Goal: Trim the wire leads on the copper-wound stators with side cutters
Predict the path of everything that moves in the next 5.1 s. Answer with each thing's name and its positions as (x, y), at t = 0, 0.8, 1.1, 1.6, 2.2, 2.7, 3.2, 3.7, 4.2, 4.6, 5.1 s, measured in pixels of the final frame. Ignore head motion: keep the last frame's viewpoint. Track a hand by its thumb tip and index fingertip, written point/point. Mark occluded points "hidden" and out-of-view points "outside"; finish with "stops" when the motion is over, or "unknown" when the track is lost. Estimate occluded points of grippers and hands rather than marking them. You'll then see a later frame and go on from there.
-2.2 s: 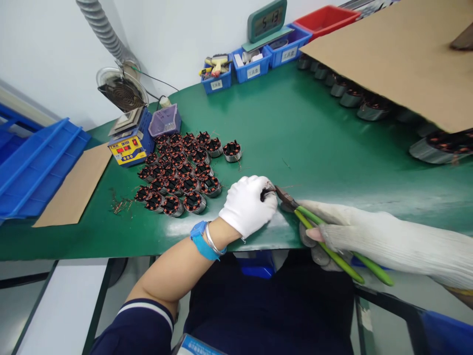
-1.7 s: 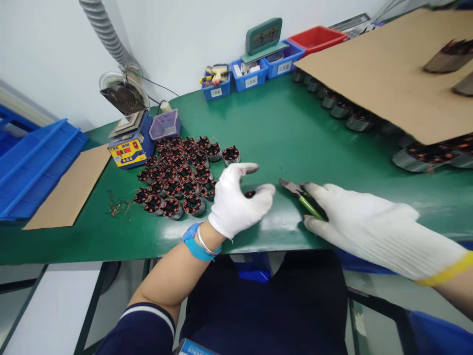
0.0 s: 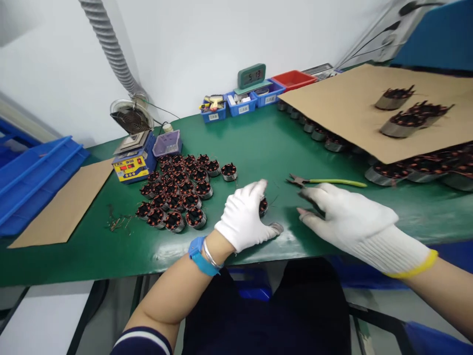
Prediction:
copper-wound stator: (260, 206) (275, 217) (271, 215) (275, 217) (272, 218) (270, 221) (274, 224) (278, 230) (277, 227) (278, 226) (267, 214)
left hand: (276, 223)/(265, 181) (282, 230)/(272, 183) (287, 227)/(253, 175) (287, 228)/(259, 178) (285, 231)/(259, 175) (280, 239)/(275, 206) (287, 231)/(282, 218) (284, 230)/(282, 226) (285, 229)/(282, 227) (283, 229)/(281, 223) (290, 222)/(274, 196)
right hand: (298, 207)/(296, 195) (284, 210)/(298, 224) (287, 216)/(295, 227) (291, 203)/(293, 209) (305, 204)/(313, 209) (285, 222)/(293, 231) (288, 224)/(294, 236) (289, 218)/(312, 234) (278, 230)/(293, 234) (276, 226)/(293, 234) (286, 225)/(296, 235)

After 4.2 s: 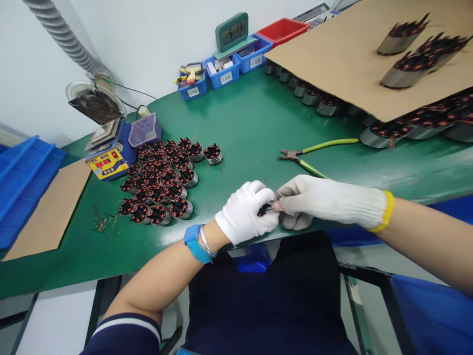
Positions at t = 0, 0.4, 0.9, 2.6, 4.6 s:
green-handled side cutters: (310, 158) (310, 158) (310, 158) (310, 158) (292, 210)
copper-wound stator: (266, 208) (268, 207) (254, 196) (260, 205) (242, 190)
left hand: (274, 208)/(271, 206) (273, 208)/(270, 203) (278, 202)/(261, 175) (278, 205)/(272, 183) (249, 186)/(251, 186)
right hand: (264, 212)/(282, 213) (264, 208)/(281, 214) (274, 205)/(285, 214) (284, 193)/(286, 197) (291, 215)/(297, 222)

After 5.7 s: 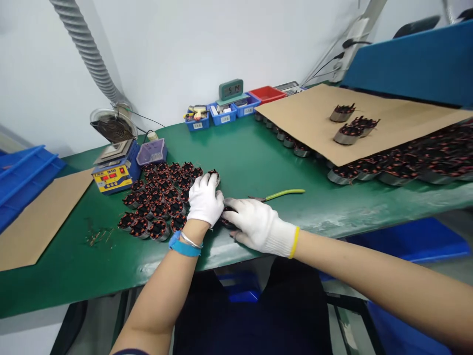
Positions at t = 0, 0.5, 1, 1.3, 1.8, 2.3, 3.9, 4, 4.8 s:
copper-wound stator: (228, 216) (339, 147) (348, 141) stops
copper-wound stator: (214, 177) (212, 182) (230, 193) (250, 218) (251, 219) (250, 216) (252, 224) stops
left hand: (217, 190)/(217, 174) (215, 191)/(214, 182) (231, 200)/(231, 193) (256, 228)/(247, 200) (255, 228)/(255, 203) (272, 229)/(249, 203) (260, 239)/(256, 203) (258, 240)/(254, 205) (267, 231)/(263, 210)
right hand: (233, 230)/(225, 216) (314, 141)/(341, 141) (270, 202)/(273, 183) (279, 211)/(279, 200) (264, 215)/(269, 220) (263, 215)/(272, 224) unknown

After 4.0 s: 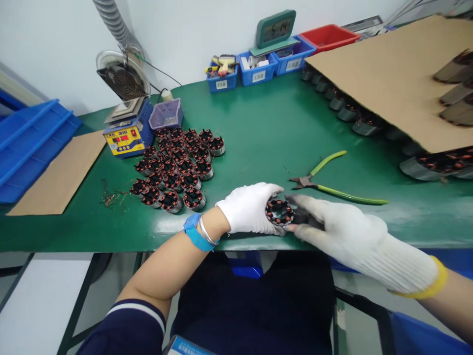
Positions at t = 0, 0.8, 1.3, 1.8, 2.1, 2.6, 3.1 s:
copper-wound stator: (279, 211) (281, 209) (287, 217) (289, 217) (291, 216) (287, 217) (299, 199)
left hand: (283, 231)/(284, 190) (298, 224)/(297, 198) (295, 221)/(291, 211) (295, 220)/(290, 216) (295, 219)/(289, 215) (311, 244)/(287, 175) (309, 205)/(293, 199)
right hand: (288, 222)/(283, 201) (297, 212)/(294, 219) (303, 215)/(317, 223) (307, 210)/(299, 204) (290, 225)/(305, 226) unknown

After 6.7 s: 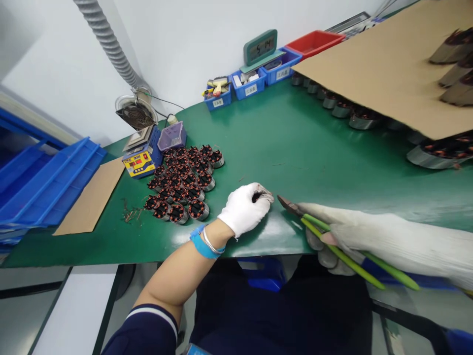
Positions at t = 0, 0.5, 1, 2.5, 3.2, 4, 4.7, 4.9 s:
green-handled side cutters: hidden (312, 222) (334, 177) stops
copper-wound stator: (258, 197) (259, 198) (254, 210) (412, 120) (402, 137) (376, 136) stops
copper-wound stator: (206, 181) (206, 181) hidden (239, 186) (236, 189) (276, 212) (274, 211) (271, 207)
left hand: (268, 197)/(270, 199) (268, 198)/(269, 201) (248, 176)/(241, 169) (258, 190)/(247, 178) (252, 193)/(242, 186) (284, 222)/(270, 202) (287, 222)/(278, 183) (280, 216)/(272, 179)

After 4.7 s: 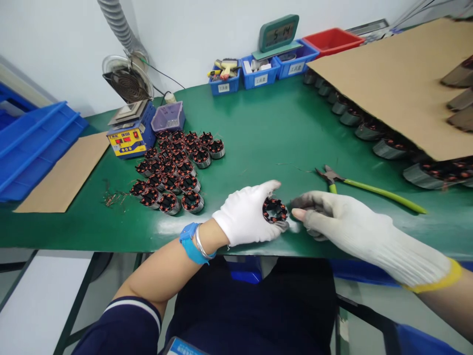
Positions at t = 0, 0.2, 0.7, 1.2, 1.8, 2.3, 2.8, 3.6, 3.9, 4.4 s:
copper-wound stator: (274, 211) (271, 206) (275, 212) (274, 208) (282, 217) (276, 215) (275, 211) (282, 220) (283, 220) (283, 216)
left hand: (284, 223)/(280, 183) (278, 217)/(274, 178) (277, 224)/(284, 181) (294, 222)/(271, 173) (297, 234)/(275, 163) (286, 238)/(284, 179) (292, 229)/(288, 191) (287, 222)/(285, 218) (287, 220)/(285, 216) (287, 221)/(284, 212)
right hand: (288, 209)/(292, 215) (288, 230)/(293, 238) (288, 206)/(300, 219) (295, 202)/(300, 211) (287, 206)/(290, 209) (295, 227)/(296, 188) (291, 216)/(293, 226) (296, 215)/(317, 227) (298, 214)/(293, 205) (287, 201)/(301, 212)

